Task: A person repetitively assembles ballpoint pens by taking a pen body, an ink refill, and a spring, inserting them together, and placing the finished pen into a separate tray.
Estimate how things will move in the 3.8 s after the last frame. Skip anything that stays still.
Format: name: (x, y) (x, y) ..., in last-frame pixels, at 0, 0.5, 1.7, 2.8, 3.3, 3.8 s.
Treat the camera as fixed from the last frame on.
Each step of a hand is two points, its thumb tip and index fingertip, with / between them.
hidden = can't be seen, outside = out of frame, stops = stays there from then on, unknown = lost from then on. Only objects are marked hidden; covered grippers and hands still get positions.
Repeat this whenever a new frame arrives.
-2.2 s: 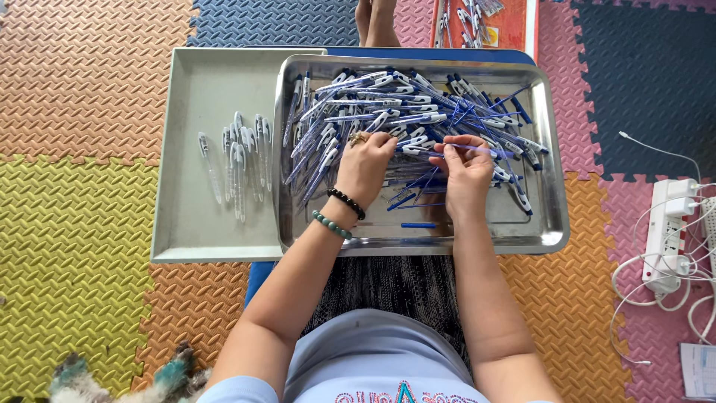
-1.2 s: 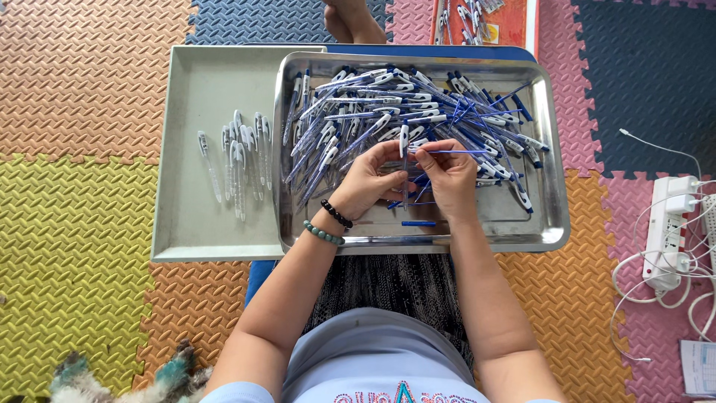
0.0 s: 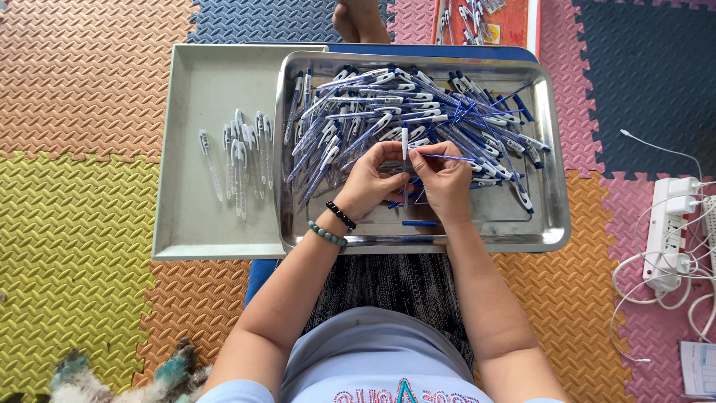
thin blue rod: (447, 157) (452, 153) (457, 151) (475, 149) (479, 151) (464, 150)
clear pen with white clip: (405, 165) (405, 165) (410, 166) (414, 193) (396, 190) (401, 198)
left hand: (411, 176)/(404, 146) (412, 174)/(400, 145) (417, 174)/(405, 148) (414, 206)/(426, 178) (396, 188)/(409, 150) (398, 201)/(419, 162)
right hand: (409, 151)/(417, 150) (416, 148)/(423, 148) (414, 146)/(422, 147) (455, 135)/(442, 136) (438, 139)/(442, 134) (429, 143)/(423, 152)

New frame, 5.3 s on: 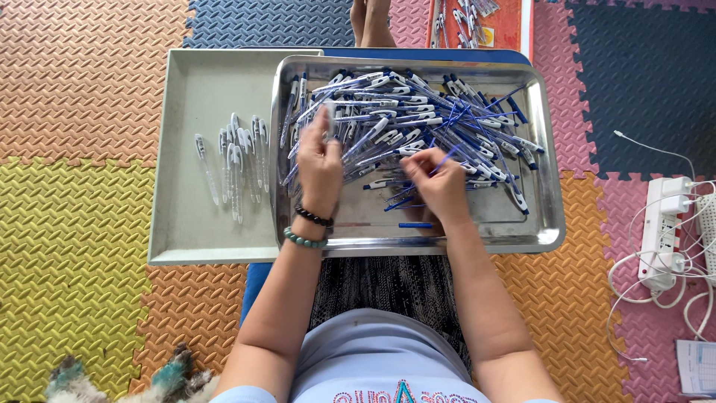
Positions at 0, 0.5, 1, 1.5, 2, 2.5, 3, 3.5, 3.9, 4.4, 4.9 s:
thin blue rod: (444, 160) (432, 155) (453, 174) (451, 151) (444, 153) (443, 154) (441, 155) (445, 154) (458, 148) (465, 144) (477, 141)
clear pen with white clip: (331, 125) (222, 135) (206, 148) stops
clear pen with white clip: (392, 181) (390, 182) (406, 164) (399, 172) (398, 175) (399, 175) (400, 176) (401, 176) (405, 185) (406, 191) (404, 205)
left hand: (334, 142)/(328, 107) (244, 156)/(231, 116) (410, 182)/(408, 151) (400, 164)/(403, 150) (397, 167)/(400, 149) (400, 168)/(399, 151) (400, 169)/(397, 151) (401, 169)/(399, 152) (409, 183)/(414, 164) (411, 191)/(419, 171) (409, 200)/(421, 180)
right hand: (399, 162)/(406, 163) (385, 188)/(382, 178) (402, 167)/(412, 157) (415, 154)/(424, 150) (409, 157)/(417, 155) (406, 158)/(415, 156) (410, 157)/(417, 158) (414, 156)/(421, 154) (422, 148)/(418, 150) (427, 146)/(424, 155) (447, 141)/(433, 140)

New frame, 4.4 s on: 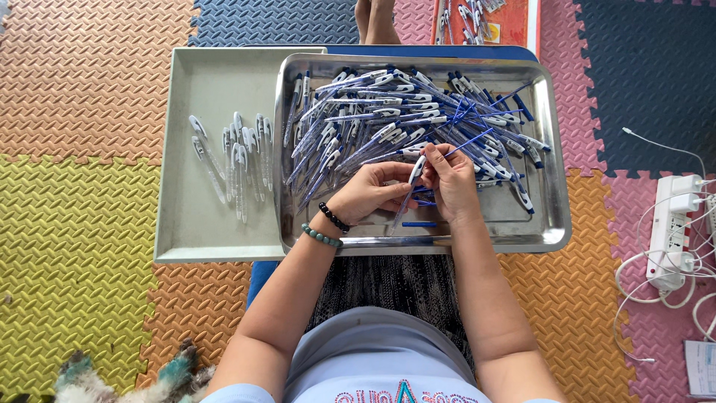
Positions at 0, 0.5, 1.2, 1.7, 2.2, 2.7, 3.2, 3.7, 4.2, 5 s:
thin blue rod: (468, 142) (480, 139) (457, 138) (466, 135) (481, 135) (484, 136) (468, 144) (469, 144) (467, 151) (455, 154)
clear pen with white clip: (408, 189) (406, 204) (392, 189) (395, 210) (392, 206) (374, 184) (241, 156) (246, 185) hidden hidden
clear pen with white clip: hidden hidden hidden hidden hidden hidden hidden hidden (325, 164) (398, 173)
left hand: (413, 189)/(421, 169) (411, 198)/(424, 178) (391, 181)/(405, 153) (396, 200)/(419, 168) (395, 196)/(408, 160) (386, 176)/(395, 147) (239, 155)/(229, 126) (303, 148)/(303, 144) (330, 171)/(328, 163) (397, 163)/(399, 140)
right hand: (430, 144)/(426, 153) (450, 139)/(436, 138) (430, 143)/(423, 152) (439, 138)/(434, 147) (468, 136)/(468, 138) (481, 139)/(471, 141) (440, 143)/(450, 130) (438, 140)/(443, 143) (437, 140)/(442, 142) (419, 150)/(425, 150)

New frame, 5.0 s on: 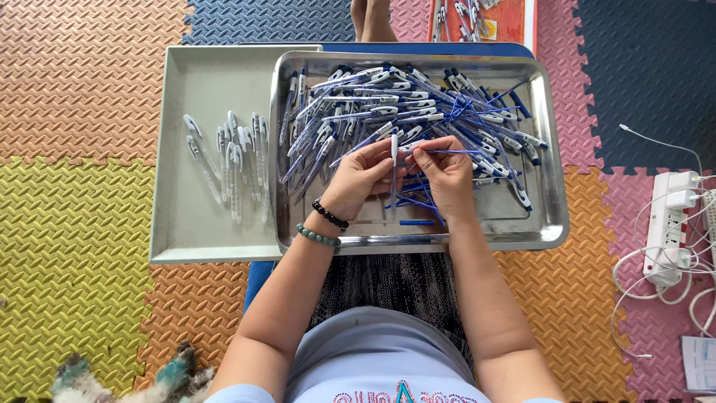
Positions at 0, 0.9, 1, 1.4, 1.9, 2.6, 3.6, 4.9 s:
thin blue rod: (451, 151) (441, 159) (439, 159) (436, 160) (453, 147) (459, 148) (464, 146) (472, 146)
clear pen with white clip: (394, 171) (396, 175) (396, 175) (395, 176) (395, 182) (397, 188) (390, 193) (371, 208)
left hand: (393, 161)/(395, 138) (396, 164)/(398, 136) (395, 164)/(397, 137) (396, 165)/(397, 138) (400, 173)/(405, 150) (409, 187)/(412, 161) (394, 183)/(406, 158) (390, 194)/(410, 181)
right hand: (415, 147)/(420, 148) (400, 159)/(414, 157) (400, 158)/(413, 156) (399, 161)/(411, 157) (416, 156)/(422, 146) (420, 145)/(414, 149) (434, 139)/(435, 139) (451, 134)/(445, 146)

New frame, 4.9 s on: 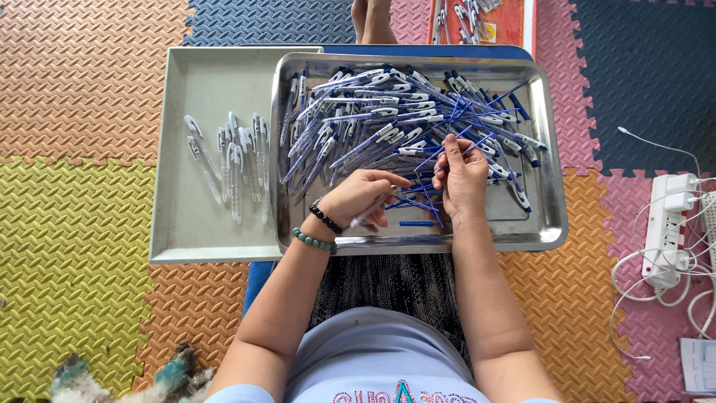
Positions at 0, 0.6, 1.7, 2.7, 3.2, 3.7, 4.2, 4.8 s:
thin blue rod: (472, 147) (450, 143) (470, 145) (453, 148) (446, 155) (441, 157) (441, 157) (461, 154)
clear pen with white clip: (371, 208) (258, 155) (266, 182) stops
clear pen with white clip: hidden (351, 179) (362, 170) (397, 168) (399, 171) (400, 173) (400, 174) (404, 180)
left hand: (391, 194)/(411, 181) (262, 159)/(256, 129) (376, 166)/(377, 166) (400, 170)/(405, 144) (403, 173)/(407, 146) (404, 176)/(407, 151) (404, 175)/(405, 154) (407, 182)/(413, 166)
right hand: (452, 135)/(446, 147) (419, 144)/(423, 142) (442, 137)/(443, 139) (420, 149)/(424, 147) (412, 155)/(423, 154) (408, 156)/(420, 155) (405, 157)/(417, 156) (429, 148)/(429, 149)

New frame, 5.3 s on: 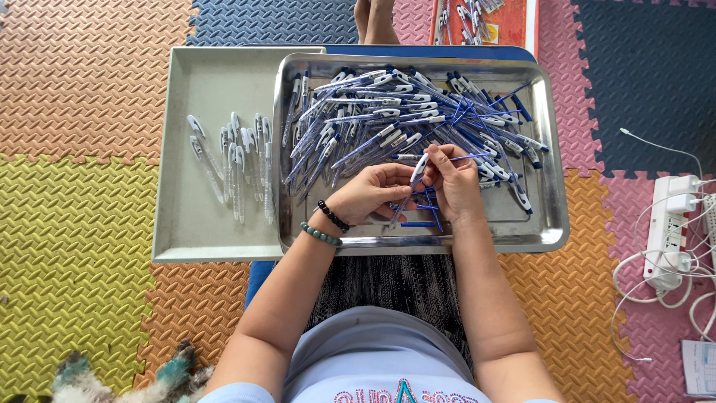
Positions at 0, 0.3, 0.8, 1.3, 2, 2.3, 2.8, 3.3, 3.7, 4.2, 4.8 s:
thin blue rod: (465, 157) (465, 155) (473, 155) (460, 162) (491, 162) (489, 162) (494, 169) (462, 148) (457, 155) (447, 169) (469, 152)
clear pen with white clip: (409, 187) (409, 190) (405, 201) (395, 190) (387, 211) (385, 200) (382, 182) (367, 164) (264, 150) (249, 180) (249, 180)
clear pen with white clip: hidden hidden hidden hidden hidden hidden (342, 191) (342, 191) (342, 191) (342, 191) (373, 167)
blue ink refill: hidden hidden (408, 198) (395, 193) (440, 168) (437, 170) (434, 164) hidden hidden hidden hidden
left hand: (413, 192)/(421, 174) (411, 193)/(422, 175) (409, 200)/(423, 177) (394, 185)/(408, 153) (393, 202)/(422, 177) (412, 180)/(419, 190) (407, 183)/(405, 183) (388, 187)/(385, 183) (282, 154)/(280, 110) (341, 172)/(340, 168) (370, 179)/(376, 165)
right hand: (430, 145)/(430, 154) (434, 143)/(425, 148) (461, 137)/(447, 138) (429, 144)/(423, 157) (482, 135)/(465, 148) (477, 135)/(461, 148) (479, 133)/(468, 141) (499, 136)/(488, 139) (489, 147)/(484, 151) (484, 153)/(480, 151) (520, 145)/(511, 132)

